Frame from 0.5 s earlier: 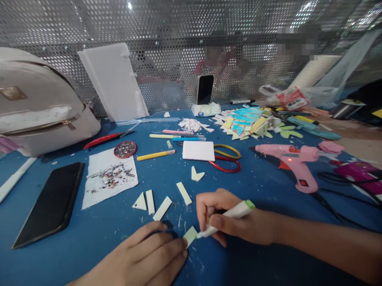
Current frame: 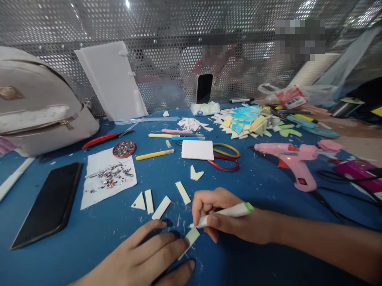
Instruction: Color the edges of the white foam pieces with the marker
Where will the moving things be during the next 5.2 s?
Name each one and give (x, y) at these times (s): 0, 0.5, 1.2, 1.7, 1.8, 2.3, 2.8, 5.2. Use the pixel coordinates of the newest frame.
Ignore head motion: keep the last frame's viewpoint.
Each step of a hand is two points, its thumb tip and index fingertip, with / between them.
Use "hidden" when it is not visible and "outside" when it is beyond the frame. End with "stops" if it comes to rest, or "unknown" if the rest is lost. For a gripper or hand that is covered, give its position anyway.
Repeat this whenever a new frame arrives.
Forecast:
left hand: (179, 276)/(195, 264) (183, 273)/(202, 265) (186, 275)/(202, 267) outside/(198, 261) outside/(199, 262) (177, 280)/(194, 266) (180, 280)/(192, 265) unknown
right hand: (206, 220)/(199, 226) (206, 220)/(198, 228) (205, 221)/(197, 228) (205, 223)/(197, 228) (205, 222)/(198, 227) (200, 218)/(194, 219) (205, 216)/(192, 214) (188, 209)/(214, 218)

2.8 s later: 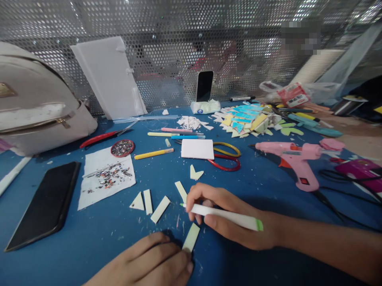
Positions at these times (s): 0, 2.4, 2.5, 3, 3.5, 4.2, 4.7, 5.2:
white marker with green end: (223, 216) (220, 216) (222, 219) (216, 216) (212, 215) (207, 213) (211, 207) (209, 211)
right hand: (205, 218)/(191, 215) (188, 210)/(214, 219) (188, 211)/(213, 220) (188, 211)/(213, 220) (186, 212)/(207, 217) (186, 213)/(207, 220) (186, 207)/(207, 216) (186, 210)/(206, 221)

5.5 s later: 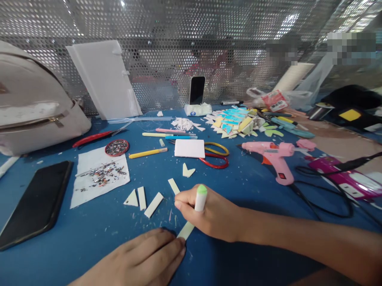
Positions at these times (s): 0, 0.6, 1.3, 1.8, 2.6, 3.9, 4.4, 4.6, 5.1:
white marker with green end: (199, 204) (200, 204) (203, 197) (200, 199) (204, 204) (209, 202) (213, 208) (213, 208) (208, 213)
left hand: (168, 280)/(187, 254) (168, 282)/(187, 254) outside/(186, 256) outside/(188, 255) (170, 283)/(188, 249) (171, 274)/(189, 243) (173, 274)/(190, 241) (171, 275)/(190, 244) (172, 279)/(190, 248)
right hand: (178, 203)/(197, 210) (178, 203)/(198, 209) (178, 196)/(197, 205) (177, 200)/(198, 207) (179, 203)/(199, 209) (179, 199)/(200, 203) (181, 205)/(201, 212) (182, 206)/(202, 212) (182, 209)/(204, 215)

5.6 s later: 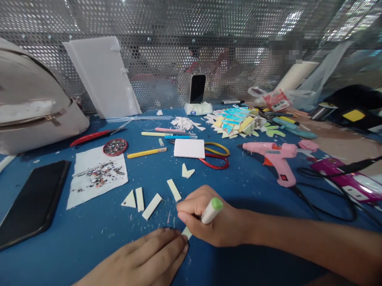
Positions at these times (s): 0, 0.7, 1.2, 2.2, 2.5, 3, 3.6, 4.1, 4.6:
white marker with green end: (208, 215) (212, 215) (209, 217) (227, 184) (222, 197) (224, 212) (221, 212) (210, 211) (211, 216)
pale green rectangular foam strip: (187, 234) (187, 234) (187, 233) (194, 232) (193, 233) (192, 240) (178, 235) (180, 232) (180, 232)
left hand: (168, 284)/(189, 252) (169, 283)/(189, 252) outside/(189, 254) (167, 283)/(187, 249) (168, 273)/(192, 253) (172, 268)/(184, 237) (177, 243)/(176, 229) (163, 235)/(169, 233) (164, 234)/(167, 234)
right hand: (180, 211)/(202, 217) (180, 214)/(201, 219) (178, 217)/(201, 220) (196, 173)/(206, 194) (189, 192)/(201, 207) (190, 214)/(206, 224) (185, 219)/(203, 223) (179, 207)/(201, 214) (178, 212)/(201, 218)

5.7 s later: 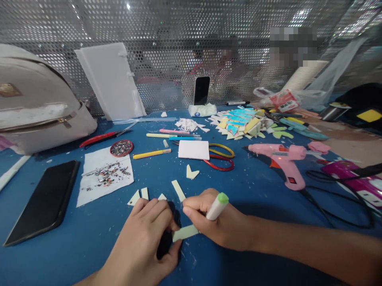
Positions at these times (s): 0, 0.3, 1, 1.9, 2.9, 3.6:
white marker with green end: (214, 212) (217, 211) (215, 218) (216, 213) (238, 192) (240, 194)
pale green rectangular foam strip: (185, 233) (185, 233) (184, 233) (185, 233) (176, 205) (177, 198)
left hand: (170, 233)/(173, 234) (169, 234)/(172, 235) (169, 234)/(171, 236) (169, 233)/(172, 234) (167, 195)/(172, 197) (166, 195)/(166, 187)
right hand: (185, 205)/(207, 214) (185, 205)/(207, 215) (183, 216)/(204, 223) (183, 210)/(204, 219) (204, 177)/(217, 201) (209, 177)/(217, 200)

